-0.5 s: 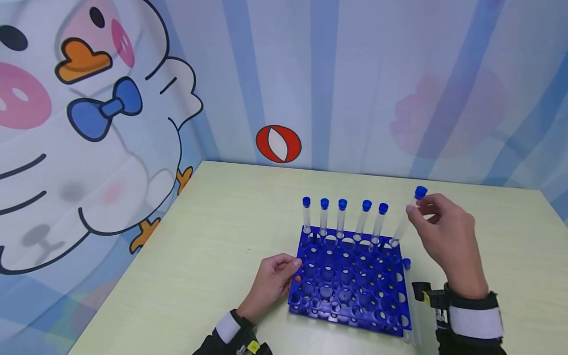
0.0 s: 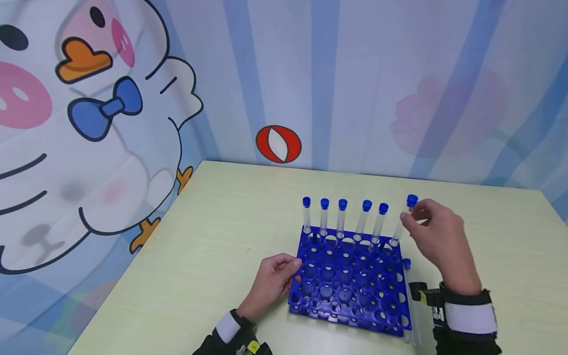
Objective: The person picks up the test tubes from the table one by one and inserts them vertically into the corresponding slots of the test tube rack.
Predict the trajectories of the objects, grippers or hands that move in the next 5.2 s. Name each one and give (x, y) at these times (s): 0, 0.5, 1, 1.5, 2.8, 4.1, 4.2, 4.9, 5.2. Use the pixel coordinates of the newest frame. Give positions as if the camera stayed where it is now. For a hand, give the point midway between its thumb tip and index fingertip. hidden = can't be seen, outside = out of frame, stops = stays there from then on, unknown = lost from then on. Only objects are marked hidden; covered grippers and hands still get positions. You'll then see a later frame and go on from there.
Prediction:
clear test tube with blue cap: (412, 305) (412, 305) (412, 305) (412, 305) (420, 274) (320, 222) (316, 223) (306, 232) (304, 235)
right hand: (396, 210) (391, 221) (391, 224) (401, 256) (412, 242) (321, 204) (316, 204) (304, 210) (302, 214)

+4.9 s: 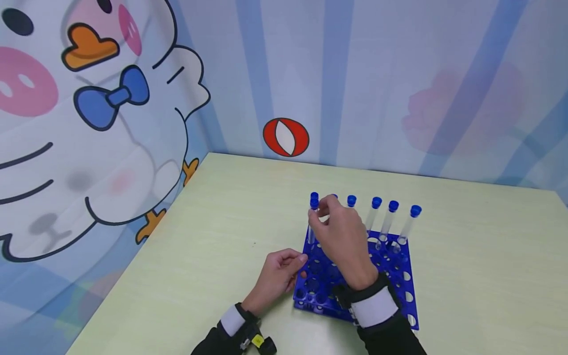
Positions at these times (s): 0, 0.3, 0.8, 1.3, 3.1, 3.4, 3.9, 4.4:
clear test tube with blue cap: hidden hidden hidden hidden (417, 294) (439, 257) (385, 216) hidden
right hand: (311, 206) (308, 210) (311, 216) (367, 213) (405, 257) (433, 235) (389, 198) unknown

